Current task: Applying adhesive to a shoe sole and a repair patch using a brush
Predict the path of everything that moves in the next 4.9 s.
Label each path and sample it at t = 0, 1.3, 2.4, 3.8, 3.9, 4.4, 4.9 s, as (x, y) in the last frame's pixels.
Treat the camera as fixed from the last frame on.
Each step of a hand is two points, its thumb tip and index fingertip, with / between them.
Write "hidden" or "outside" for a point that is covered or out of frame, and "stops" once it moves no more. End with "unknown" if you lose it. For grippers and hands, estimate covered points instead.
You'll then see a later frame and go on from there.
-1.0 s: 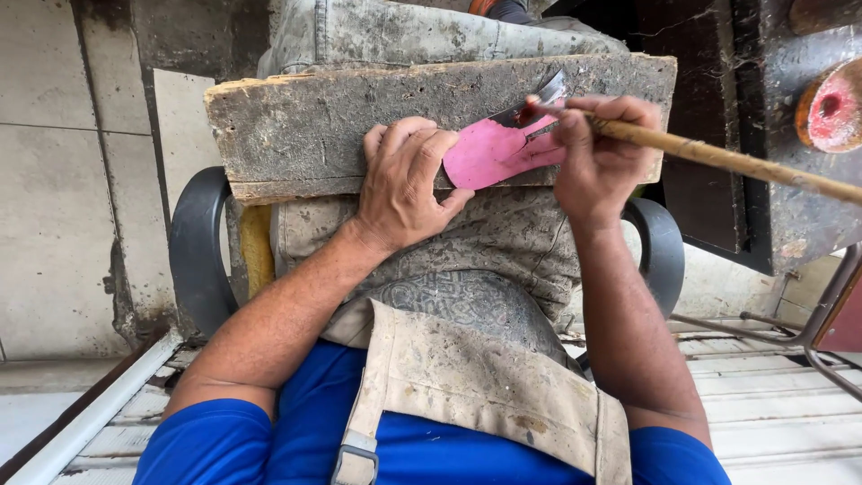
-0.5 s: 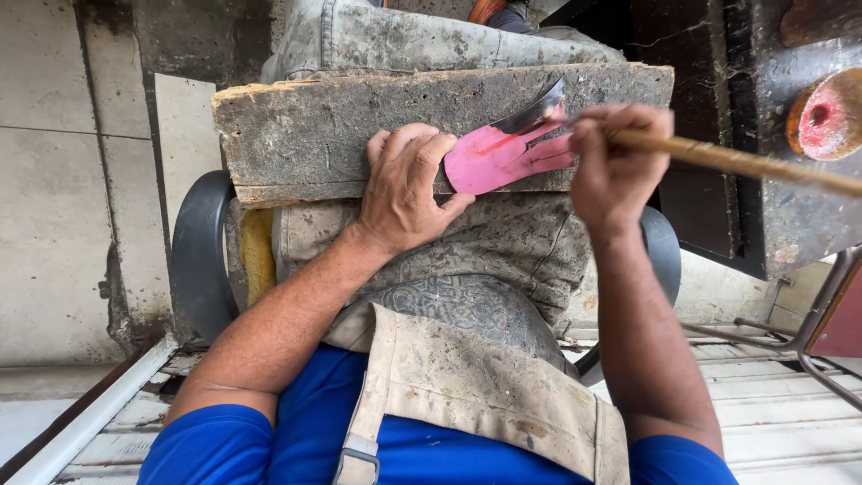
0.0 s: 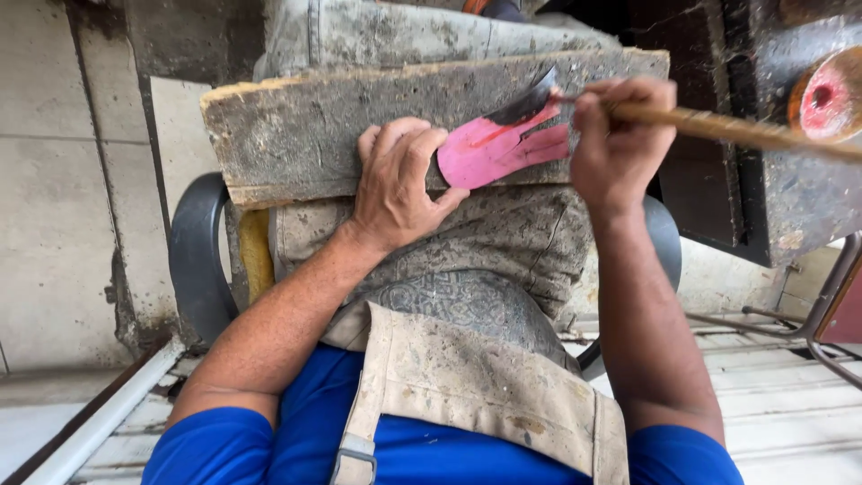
long wooden-handled brush: (711, 125) (634, 103) (591, 85) (672, 156) (677, 193) (633, 203) (610, 169)
left hand: (465, 193)/(442, 139) (466, 195)/(430, 139) (459, 196)/(426, 137) (414, 170)/(432, 144) (414, 171)/(433, 144) (409, 173)/(434, 140) (403, 173)/(426, 139)
right hand: (582, 106)/(606, 106) (509, 124)/(542, 121) (468, 146)/(487, 137) (571, 136)/(593, 147) (544, 157)/(566, 165) (501, 186)/(524, 191) (478, 160)/(498, 162)

